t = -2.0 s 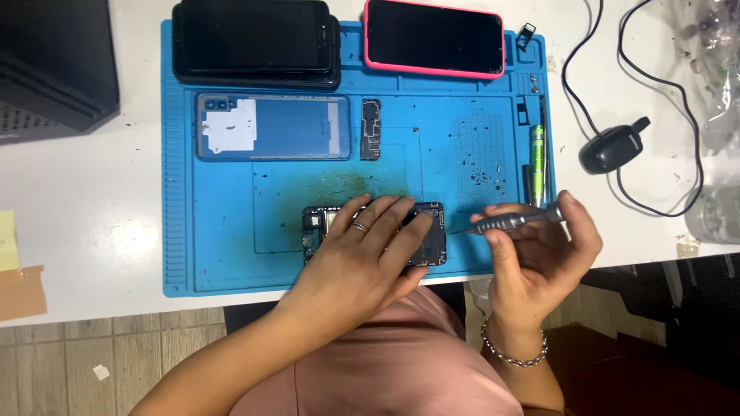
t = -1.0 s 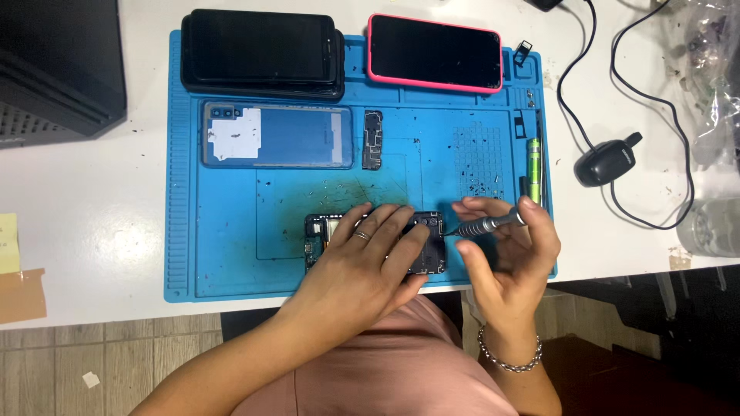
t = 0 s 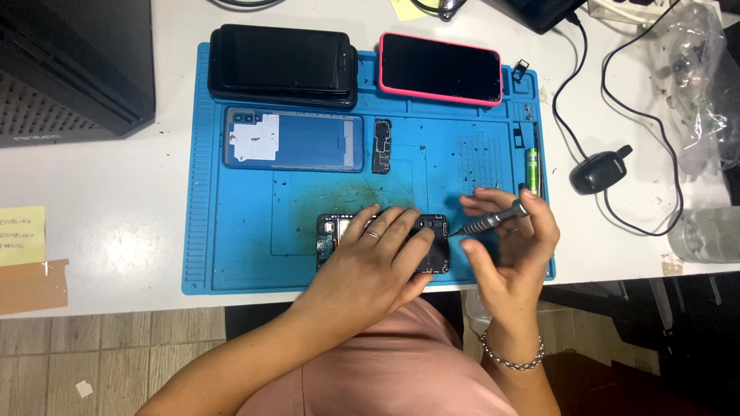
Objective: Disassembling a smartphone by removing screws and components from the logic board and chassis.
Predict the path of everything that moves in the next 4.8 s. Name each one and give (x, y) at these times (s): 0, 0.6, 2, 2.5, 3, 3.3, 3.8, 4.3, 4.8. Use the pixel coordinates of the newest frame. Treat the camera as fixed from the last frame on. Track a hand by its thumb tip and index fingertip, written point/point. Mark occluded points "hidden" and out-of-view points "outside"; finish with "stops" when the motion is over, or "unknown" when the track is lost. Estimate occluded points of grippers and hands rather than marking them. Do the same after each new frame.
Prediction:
silver precision screwdriver: (490, 221) (490, 216) (491, 221) (491, 219) (506, 243) (496, 252) (494, 252) stops
right hand: (464, 243)/(522, 197) (486, 230)/(526, 187) (481, 233)/(524, 197) (483, 232)/(526, 196) (490, 254)/(548, 226) (479, 265)/(529, 235) (479, 266)/(530, 237) (473, 270)/(523, 241) (471, 270)/(523, 239)

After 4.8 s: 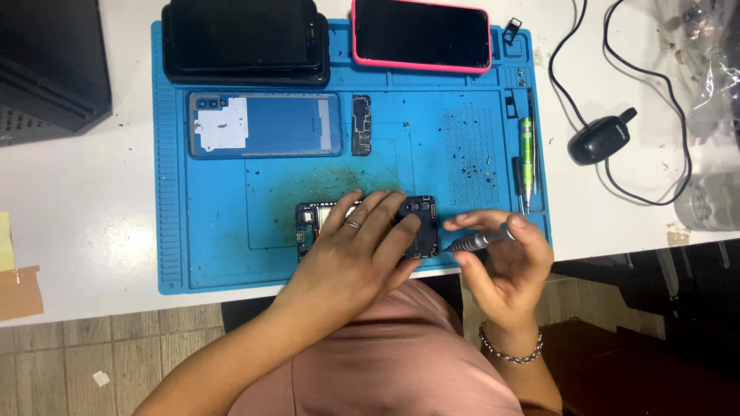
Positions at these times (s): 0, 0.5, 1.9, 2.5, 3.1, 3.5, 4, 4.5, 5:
silver precision screwdriver: (480, 240) (482, 242) (484, 241) (481, 245) (499, 239) (520, 225) stops
black plastic logic board cover: (419, 228) (419, 228) (419, 228) (419, 228) (423, 228) (424, 228) (387, 171) (408, 160) (427, 151)
left hand: (418, 258)/(412, 222) (417, 260)/(411, 222) (421, 261)/(412, 223) (421, 260)/(410, 222) (426, 260)/(411, 220) (426, 260)/(414, 212) (382, 207)/(387, 150) (393, 147)/(444, 126) (421, 176)/(497, 83)
right hand: (460, 255)/(513, 221) (477, 263)/(520, 223) (475, 260)/(522, 222) (488, 250)/(514, 224) (480, 252)/(548, 217) (498, 235)/(575, 204) (507, 230)/(585, 200) (505, 230)/(593, 197) (500, 233)/(589, 197)

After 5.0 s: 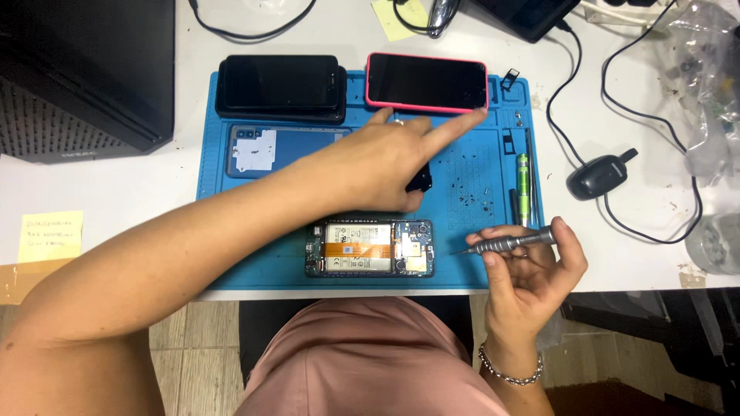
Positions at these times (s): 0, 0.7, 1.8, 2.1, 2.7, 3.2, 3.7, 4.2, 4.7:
silver precision screwdriver: (506, 243) (477, 173) (468, 176) stops
left hand: (413, 195)/(476, 116) (411, 201)/(473, 135) (411, 198)/(471, 131) stops
right hand: (485, 251)/(564, 218) (456, 179)/(504, 135) (448, 183)/(496, 138) stops

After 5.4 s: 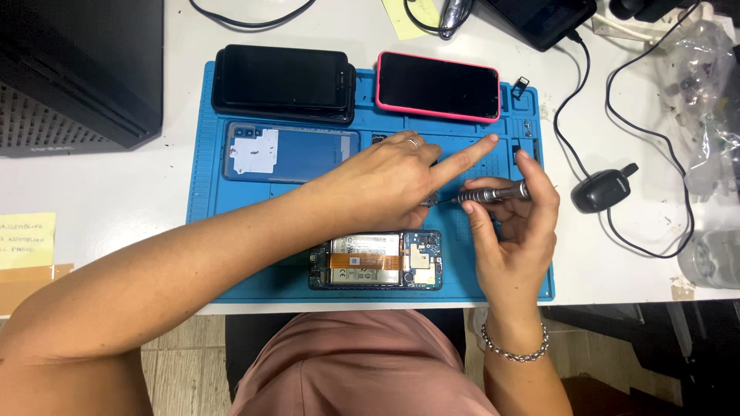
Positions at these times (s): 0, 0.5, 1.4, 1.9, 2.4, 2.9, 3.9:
right hand: (469, 200)/(520, 159) (468, 200)/(520, 159) (467, 196)/(519, 156) (467, 196)/(515, 155) (474, 197)/(534, 152) (470, 197)/(524, 154) (470, 198)/(521, 155)

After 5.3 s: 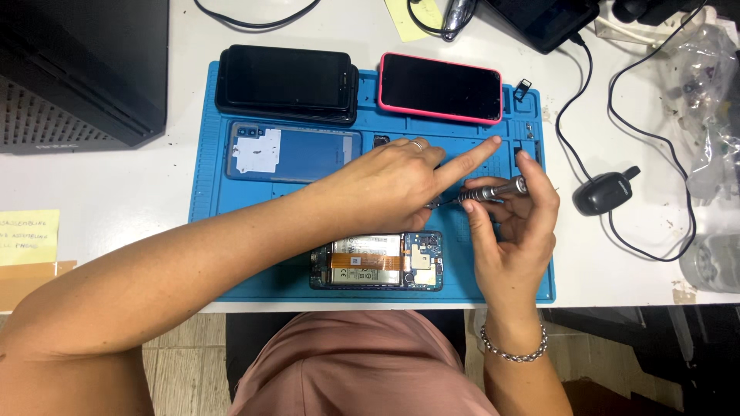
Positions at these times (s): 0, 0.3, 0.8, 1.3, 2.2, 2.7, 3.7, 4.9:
silver precision screwdriver: (486, 193) (485, 193) (485, 193) (484, 193) (487, 198) (448, 218) (505, 188) (461, 163)
black plastic logic board cover: (430, 202) (430, 202) (430, 203) (429, 203) (429, 201) (426, 189) (423, 186) (420, 190)
left hand: (424, 209)/(495, 144) (421, 209)/(495, 145) (421, 207)/(494, 145) (424, 211)/(495, 143) (424, 207)/(493, 141) (428, 217)/(488, 121) (414, 227)/(453, 128) (415, 230)/(442, 124)
right hand: (470, 200)/(520, 159) (470, 201)/(520, 159) (470, 200)/(520, 160) (469, 201)/(520, 160) (471, 203)/(523, 164) (436, 219)/(440, 201) (493, 202)/(552, 136) (435, 169)/(481, 124)

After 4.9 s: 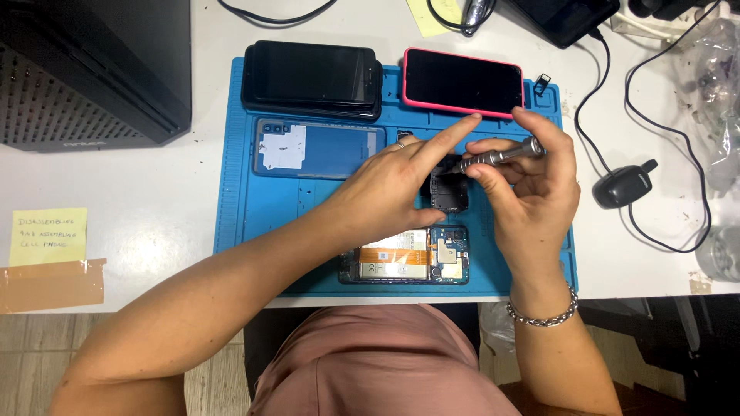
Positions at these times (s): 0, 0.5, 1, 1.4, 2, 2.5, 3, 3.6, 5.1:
silver precision screwdriver: (495, 157) (492, 157) (486, 159) (479, 160) (483, 160) (483, 161) (495, 169) (555, 169) (621, 166)
black plastic logic board cover: (449, 185) (448, 185) (447, 185) (446, 184) (447, 183) (447, 185) (445, 187) (437, 146) (472, 118)
left hand: (441, 224)/(473, 119) (441, 223)/(473, 117) (440, 222)/(475, 120) (440, 218)/(471, 112) (442, 221)/(472, 107) (442, 220)/(474, 109) (435, 221)/(484, 125) (435, 159)/(448, 118) (476, 139)/(483, 76)
right hand: (468, 163)/(517, 117) (467, 162)/(512, 117) (459, 167)/(502, 119) (462, 169)/(491, 115) (464, 167)/(499, 113) (465, 170)/(501, 114) (465, 183)/(514, 132) (537, 161)/(617, 128) (655, 169)/(704, 133)

